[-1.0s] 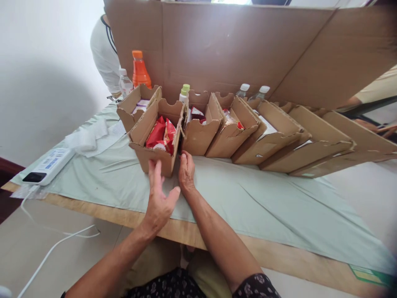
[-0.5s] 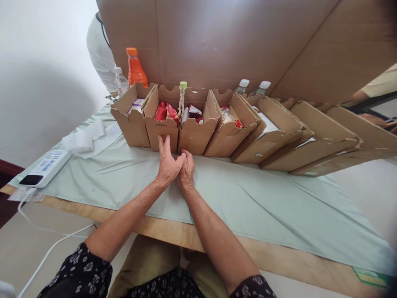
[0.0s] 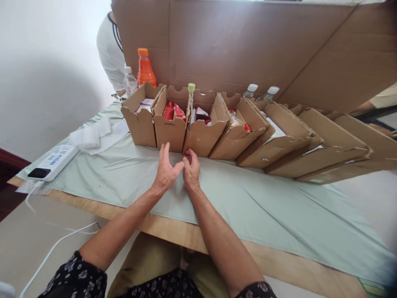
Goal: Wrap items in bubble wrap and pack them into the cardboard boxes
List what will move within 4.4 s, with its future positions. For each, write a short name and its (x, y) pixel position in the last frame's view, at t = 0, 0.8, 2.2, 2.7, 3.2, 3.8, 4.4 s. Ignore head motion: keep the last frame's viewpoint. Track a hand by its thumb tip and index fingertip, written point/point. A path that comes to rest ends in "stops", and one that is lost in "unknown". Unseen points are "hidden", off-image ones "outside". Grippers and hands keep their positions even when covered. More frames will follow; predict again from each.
cardboard box with purple-and-white packs: (141, 117) (137, 115) (214, 178) (236, 168) stops
long bubble wrap sheet: (89, 135) (89, 135) (89, 135) (89, 135) (95, 129) (191, 211) (203, 225)
left hand: (180, 162)/(169, 141) (135, 154)/(125, 146) (170, 196)/(169, 182) (121, 146)/(114, 136) (90, 128)/(82, 125) (228, 284)/(234, 272) (160, 192)/(161, 186)
right hand: (184, 156)/(186, 149) (144, 119)/(143, 105) (227, 204)/(231, 203) (241, 202)/(245, 191) (240, 200)/(244, 193) (233, 227)/(225, 207) (244, 236)/(235, 221)

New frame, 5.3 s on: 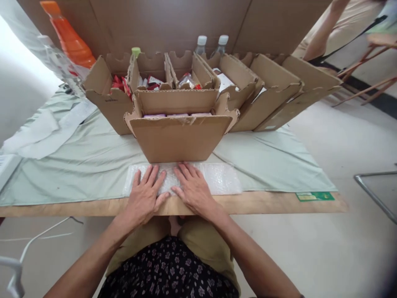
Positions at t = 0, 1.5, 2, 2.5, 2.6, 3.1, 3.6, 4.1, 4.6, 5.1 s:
long bubble wrap sheet: (184, 179) (200, 182) (169, 185) (174, 180) (174, 180) (176, 181) (177, 181) (179, 180) (180, 183) (182, 151)
left hand: (164, 190)/(164, 172) (206, 213)/(206, 192) (165, 181)/(163, 185) (156, 172)/(156, 163) (155, 173)/(154, 162) (160, 183)/(166, 179) (165, 184)/(169, 177) (161, 184)/(163, 172) (154, 188)/(153, 171) (132, 164)/(90, 123)
right hand: (174, 185)/(175, 168) (251, 178)/(257, 174) (182, 195)/(183, 171) (185, 188)/(182, 182) (186, 188)/(182, 183) (190, 188)/(185, 181) (183, 195)/(181, 176) (193, 179)/(195, 178) (204, 187)/(214, 177) (224, 151)/(248, 118)

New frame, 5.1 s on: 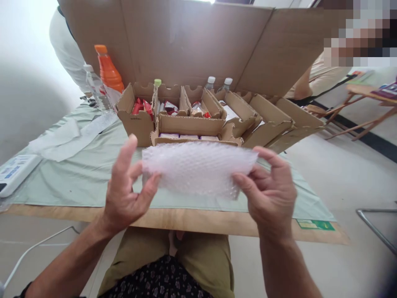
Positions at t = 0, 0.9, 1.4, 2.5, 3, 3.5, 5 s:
cardboard box with purple-and-white packs: (192, 132) (192, 132) (192, 132) (198, 173) (185, 171) (76, 157) (106, 110)
long bubble wrap sheet: (195, 169) (198, 141) (109, 102) stops
left hand: (157, 175)/(137, 141) (180, 126)/(181, 132) (182, 124)/(182, 132) (161, 175)/(143, 138) (159, 187)/(134, 152) unknown
right hand: (233, 172)/(252, 149) (217, 132)/(221, 131) (219, 122)/(216, 128) (247, 174)/(251, 148) (221, 177)/(225, 155) (103, 132)/(113, 118) (122, 165)/(116, 162)

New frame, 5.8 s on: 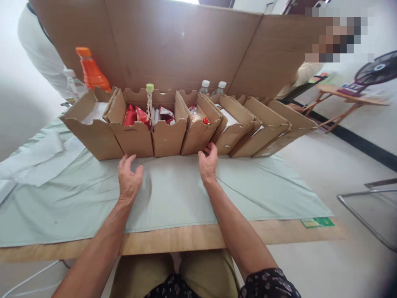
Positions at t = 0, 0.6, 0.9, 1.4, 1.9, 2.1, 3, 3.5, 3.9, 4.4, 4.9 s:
cardboard box with white packets: (231, 126) (231, 126) (231, 127) (222, 125) stops
cardboard box with white packets: (259, 128) (259, 128) (259, 128) (259, 128) (252, 129) stops
left hand: (139, 165)/(136, 156) (144, 166)/(141, 158) (144, 167)/(141, 160) (145, 167)/(144, 162) (146, 169)/(143, 163) (147, 169)/(144, 163) (145, 168)/(140, 162) (145, 169)/(140, 162) (144, 167)/(142, 162) (169, 183)/(167, 168) (169, 217)/(170, 197)
right hand: (198, 151)/(206, 141) (193, 154)/(202, 141) (219, 150)/(218, 144) (223, 151)/(226, 147) unknown

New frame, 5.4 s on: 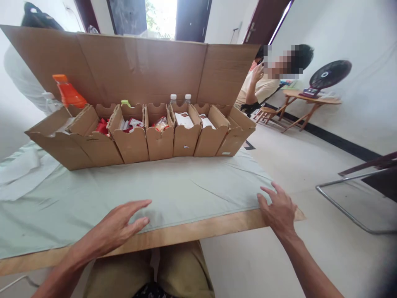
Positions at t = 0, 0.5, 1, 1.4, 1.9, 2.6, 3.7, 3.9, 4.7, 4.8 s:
cardboard box with red patterned packets: (236, 131) (235, 128) (233, 154) (202, 150) stops
small bubble wrap strip: hidden hidden hidden hidden hidden (203, 153) (194, 154) (195, 150) (197, 118) (185, 133)
left hand: (144, 213)/(151, 200) (163, 180)/(166, 177) (163, 179)/(166, 176) (163, 179)/(166, 175) (164, 180)/(169, 177) (165, 180)/(169, 178) (165, 180)/(169, 178) (165, 180)/(169, 178) (158, 168)/(150, 151) (159, 172)/(140, 150)
right hand: (261, 191)/(258, 186) (236, 134)/(235, 134) (230, 152)/(232, 155) (189, 129)/(188, 132) (204, 153)/(200, 147) (208, 152)/(207, 154) (195, 152)/(189, 152) (198, 143)/(191, 145) (217, 106)/(211, 105) (204, 120)/(198, 119)

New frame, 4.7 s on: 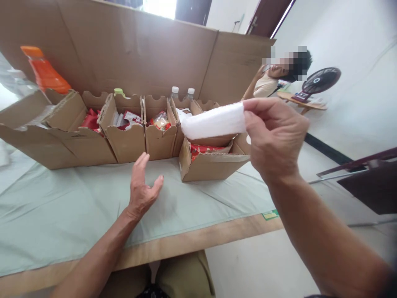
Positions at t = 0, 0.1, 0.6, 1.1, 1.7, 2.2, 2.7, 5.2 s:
cardboard box with white packets: (213, 115) (213, 115) (213, 115) (213, 115) (213, 115) (213, 115) (213, 115) (211, 128)
cardboard box with red patterned packets: (215, 157) (215, 157) (215, 157) (215, 157) (215, 157) (210, 154) (213, 156) (237, 157)
small bubble wrap strip: (212, 122) (198, 141) (143, 198) (142, 199) (155, 201) (153, 204) (153, 205) (162, 200)
left hand: (159, 174)/(149, 155) (161, 182)/(140, 157) (138, 201)/(135, 184) (120, 197)/(112, 181) (122, 205)/(122, 188) (122, 205)/(115, 187) (124, 203)/(117, 188) (132, 195)/(130, 185)
right hand: (241, 111)/(231, 108) (226, 128)/(217, 125) (150, 192)/(148, 187) (155, 191)/(156, 193) (184, 194)/(185, 195) (229, 162)/(236, 142) (239, 163)/(235, 160) (218, 117)/(221, 120)

